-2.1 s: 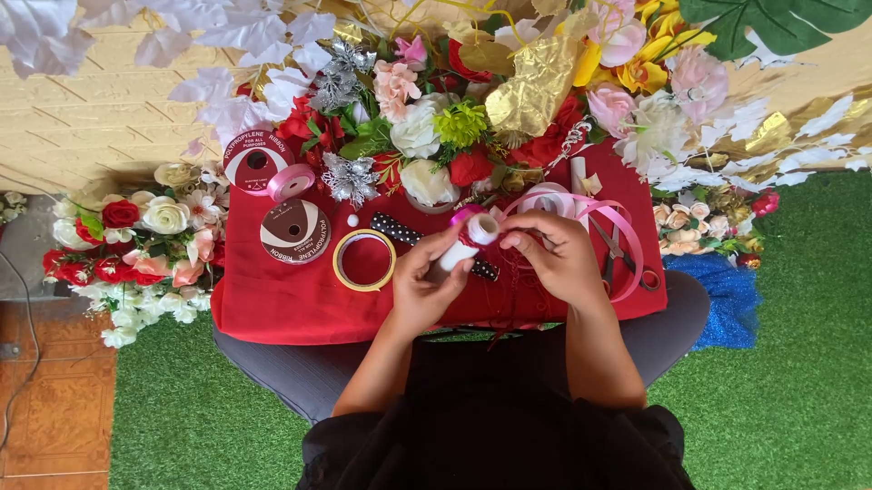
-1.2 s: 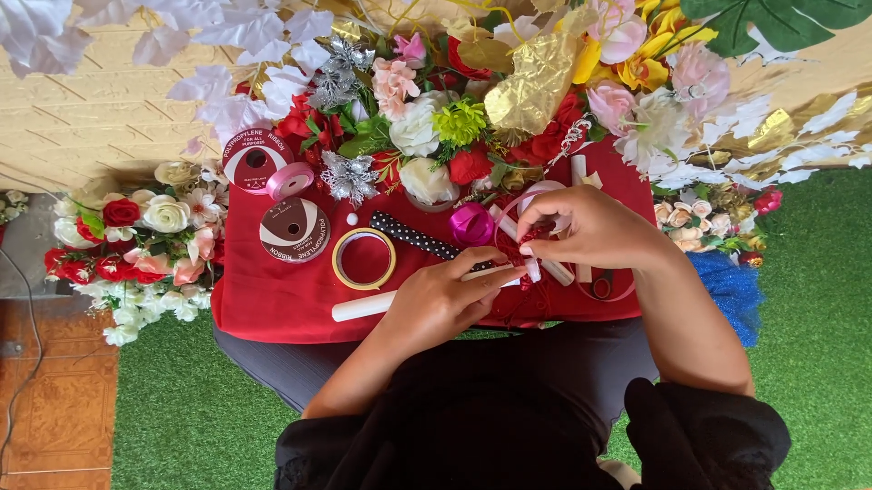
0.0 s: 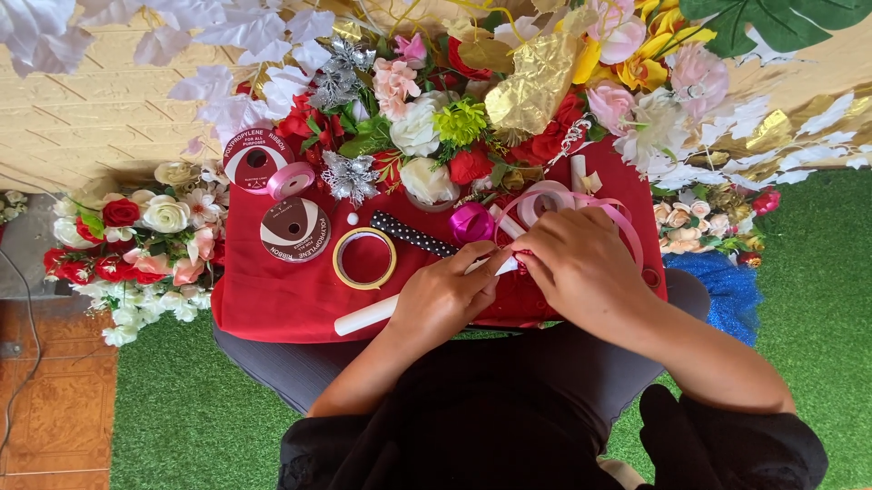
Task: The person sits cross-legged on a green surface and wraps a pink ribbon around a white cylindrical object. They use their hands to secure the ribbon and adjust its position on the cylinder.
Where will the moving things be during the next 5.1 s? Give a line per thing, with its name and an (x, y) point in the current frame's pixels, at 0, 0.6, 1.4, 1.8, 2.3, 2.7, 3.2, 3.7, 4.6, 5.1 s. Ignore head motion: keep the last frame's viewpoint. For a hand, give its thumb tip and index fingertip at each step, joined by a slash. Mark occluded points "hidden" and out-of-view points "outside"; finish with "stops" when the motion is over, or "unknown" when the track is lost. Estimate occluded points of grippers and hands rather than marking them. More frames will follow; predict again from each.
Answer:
white cylindrical tube: (428, 294) (425, 294) (459, 264) (452, 296) (459, 273) (459, 243) (461, 233) (460, 238) (454, 241) (456, 243)
dark red sequin trim: (523, 263) (500, 239) (495, 249) (490, 250) (476, 240) (468, 214) (466, 220) (464, 233) (457, 244) (458, 249)
white satin ribbon strip: hidden hidden (495, 225) (492, 234) (478, 221) (471, 196) (469, 203) (467, 214) (457, 225) (460, 229)
left hand: (487, 277)/(506, 256) (478, 263)/(494, 235) (474, 264)/(470, 224) (472, 274)/(478, 233) (467, 256)/(468, 210) (464, 227)/(463, 186) (463, 231)/(419, 180) (458, 246)/(467, 204) (467, 249)/(448, 226) (460, 260)/(450, 236)
right hand: (521, 257)/(519, 251) (508, 276)/(499, 253) (524, 265)/(518, 259) (520, 250)/(512, 245) (500, 242)/(503, 205) (493, 210)/(483, 189) (491, 215)/(478, 200) (490, 226)/(477, 212) (476, 238)/(472, 220) (473, 246)/(475, 225)

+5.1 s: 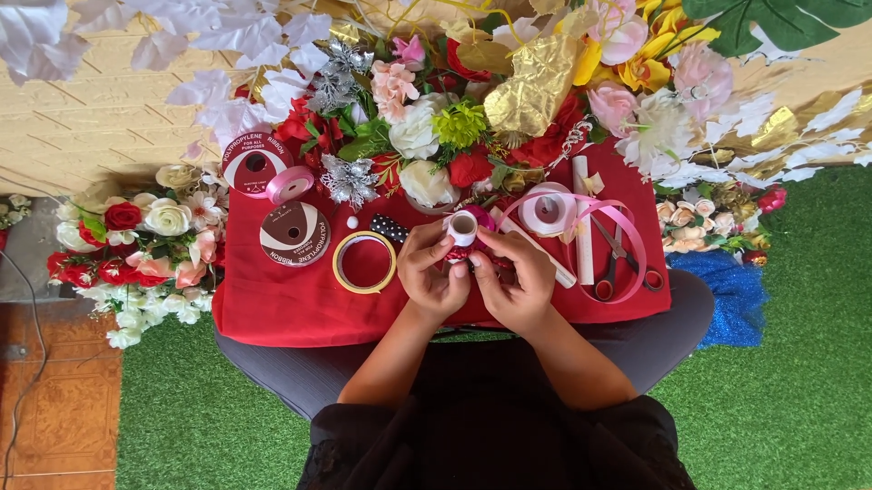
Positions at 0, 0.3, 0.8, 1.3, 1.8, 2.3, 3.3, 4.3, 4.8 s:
white cylindrical tube: (458, 248) (458, 250) (455, 260) (454, 254) (463, 233) (433, 246) (413, 257) (367, 277) (374, 268)
pink satin ribbon strip: (634, 233) (634, 233) (634, 233) (634, 233) (634, 233) (634, 233) (634, 233) (634, 233) (624, 217)
dark red sequin trim: (461, 253) (463, 254) (470, 255) (471, 252) (527, 223) (569, 227) hidden hidden hidden
white satin ribbon strip: (462, 233) (463, 234) (464, 232) (461, 228) (487, 207) (499, 194) (546, 206) stops
left hand: (462, 264)/(452, 240) (437, 246)/(449, 238) (450, 232)/(457, 206) (439, 242)/(464, 206) (483, 242)/(451, 180) (461, 223)/(463, 205) (431, 249)/(440, 227) (350, 287)/(383, 270) (373, 273)/(398, 263)
right hand: (475, 251)/(477, 229) (475, 250)/(476, 232) (484, 243)/(476, 232) (479, 242)/(475, 230) (528, 206)/(524, 202) (642, 177)/(646, 173) (562, 204)/(567, 198) (572, 215)/(568, 192) (637, 224)/(635, 214)

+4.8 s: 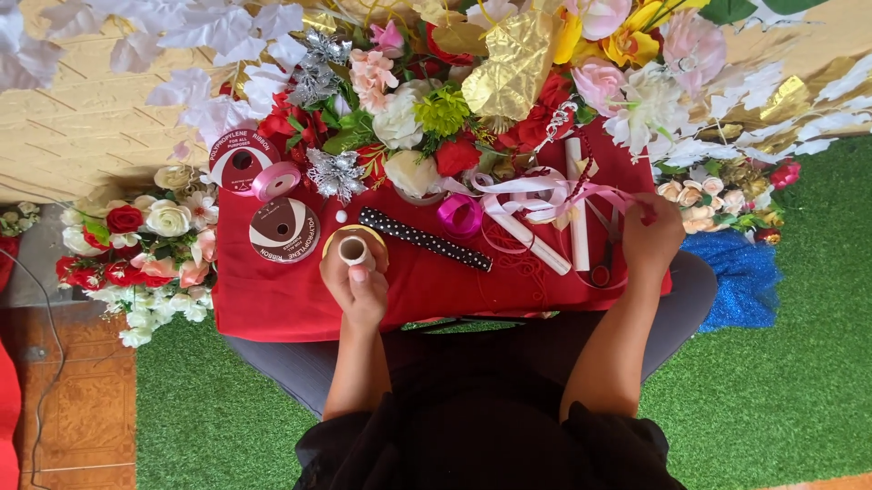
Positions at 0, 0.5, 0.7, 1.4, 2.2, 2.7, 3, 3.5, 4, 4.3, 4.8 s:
white cylindrical tube: (357, 264) (379, 242) (378, 232) (403, 257) (546, 363) (345, 356) (333, 372) (334, 274) (388, 249) (443, 228) (458, 237)
pink satin ribbon strip: (620, 200) (639, 224) (640, 224) (631, 309) (621, 406) (432, 451) (292, 318) (432, 238) (465, 273) (431, 313) (379, 308)
left hand: (353, 269)/(383, 257) (383, 241)/(394, 236) (382, 234)/(395, 227) (407, 266)/(425, 259) (558, 368)/(568, 368) (271, 384)/(337, 366) (279, 438)/(316, 378) (341, 284)/(361, 265) (396, 251)/(420, 234) (447, 222)/(457, 204) (466, 236)/(459, 210)
right hand: (637, 207)/(634, 197) (699, 188)/(700, 193) (711, 183)/(719, 179) unknown

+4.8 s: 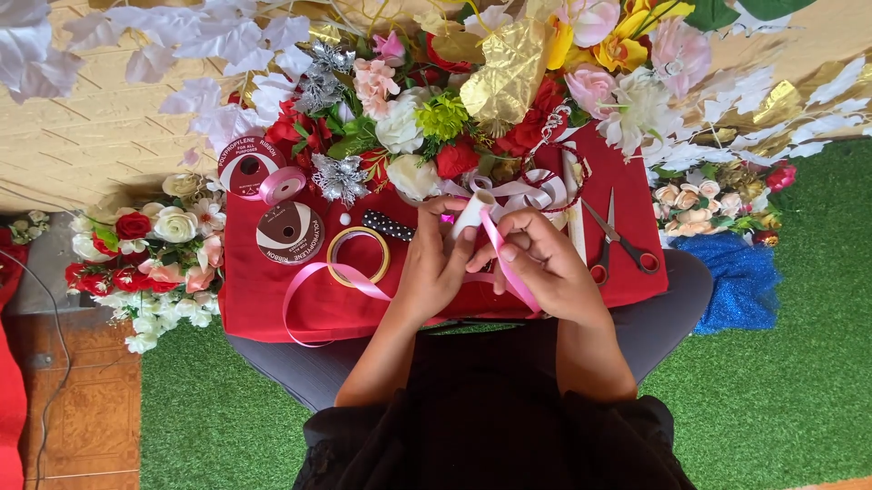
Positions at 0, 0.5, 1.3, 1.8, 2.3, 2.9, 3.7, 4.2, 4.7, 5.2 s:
white cylindrical tube: (456, 234) (443, 255) (418, 266) (423, 267) (423, 270) (422, 269) (416, 267) (333, 235) (402, 251) (458, 257)
pink satin ribbon strip: (379, 293) (375, 288) (370, 284) (369, 279) (369, 281) (369, 280) (357, 272) (404, 285) (438, 274) (391, 249)
piece of beige masking tape: (580, 170) (580, 170) (580, 170) (580, 170) (582, 165) (592, 166) (568, 203) (669, 187) (606, 198) (520, 279)
left hand: (464, 234)/(458, 208) (485, 236)/(481, 216) (452, 245)/(446, 218) (457, 247)/(454, 218) (462, 250)/(459, 222) (462, 248)/(460, 225) (462, 241)/(466, 221) (349, 229)/(309, 227) (425, 244)/(387, 246) (491, 247)/(480, 248)
right hand: (504, 250)/(497, 237) (505, 223)/(507, 216) (550, 202)/(548, 187) (591, 178)/(590, 169) (581, 163)/(588, 168) (605, 163)/(609, 165) (571, 216)/(586, 200) (681, 201)/(702, 194) (616, 210)/(625, 203) (517, 295)/(511, 295)

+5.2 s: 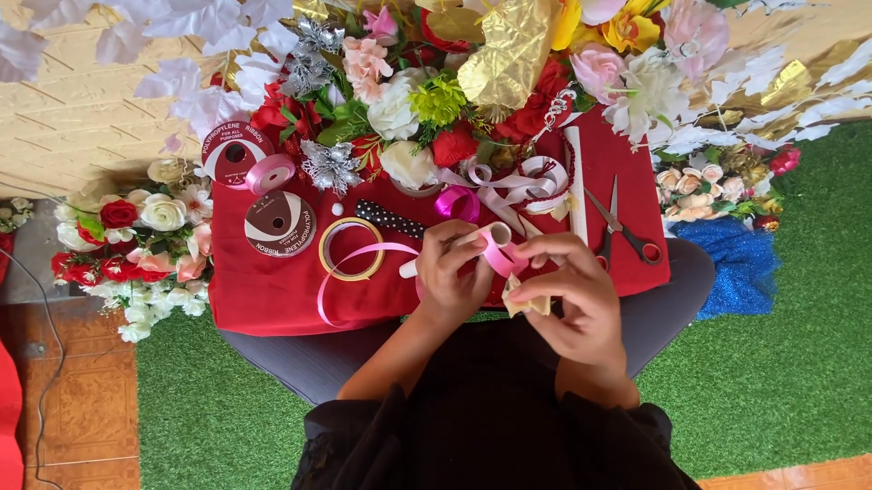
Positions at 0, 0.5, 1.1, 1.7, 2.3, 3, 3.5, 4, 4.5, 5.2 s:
white cylindrical tube: (456, 253) (450, 259) (447, 257) (444, 256) (485, 277) (478, 286) (463, 290) (461, 297) (463, 267) (443, 261)
pink satin ribbon strip: (386, 246) (383, 252) (384, 255) (384, 254) (384, 272) (511, 283) (495, 294) (526, 303) (506, 274) (503, 254)
piece of beige masking tape: (526, 299) (517, 284) (509, 249) (504, 233) (524, 215) (517, 227) (588, 202) (519, 235) (571, 194) (586, 174)
left hand: (490, 242)/(479, 244) (474, 265)/(466, 245) (495, 240)/(478, 229) (498, 234)/(482, 225) (500, 267)/(508, 246) (493, 263)/(507, 248) (470, 271)/(492, 256) (527, 288)/(532, 269) (483, 261)/(486, 240) (476, 249)/(449, 240)
right hand: (517, 295)/(511, 296) (509, 272)/(503, 273) (508, 244)/(511, 234) (511, 225)/(514, 227) (531, 211)/(537, 207) (532, 219)/(532, 218) (598, 202)/(592, 200) (525, 229)/(520, 230) (591, 181)/(587, 177) (599, 180)/(599, 171)

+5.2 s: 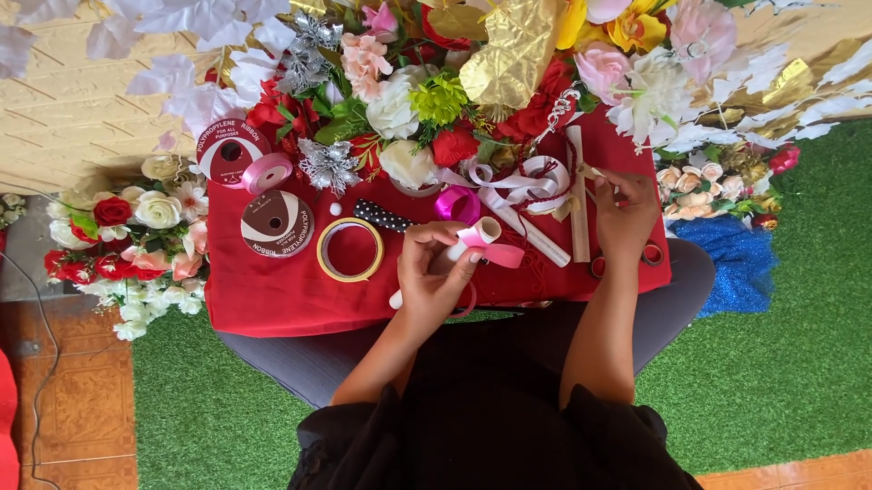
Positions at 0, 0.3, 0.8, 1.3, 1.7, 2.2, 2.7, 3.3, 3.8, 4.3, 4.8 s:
pink satin ribbon strip: (504, 256) (500, 250) (503, 259) (507, 260) (505, 259) (505, 254) (478, 219) (470, 216) (448, 221) (445, 221) (442, 225)
piece of beige masking tape: (587, 173) (585, 182) (586, 181) (585, 192) (576, 194) (546, 217) (515, 258) (505, 235) (491, 251) (493, 249) (485, 252)
left hand: (477, 251)/(450, 241) (473, 244)/(463, 240) (481, 246)/(478, 235) (486, 246)/(480, 235) (482, 246)/(477, 234) (474, 248)/(468, 237) (483, 255)/(468, 244) (494, 245)/(477, 232) (498, 249)/(480, 236) (495, 247)/(482, 236) (500, 248)/(489, 236)
right hand: (600, 180)/(601, 171) (593, 180)/(591, 173) (602, 183)/(597, 180) (597, 190)/(589, 186) (608, 186)/(605, 173) (549, 224)/(566, 199) (510, 258)/(520, 258) (511, 239)/(515, 239) (488, 263)/(510, 241) (489, 258)/(503, 250) (498, 254)/(500, 245)

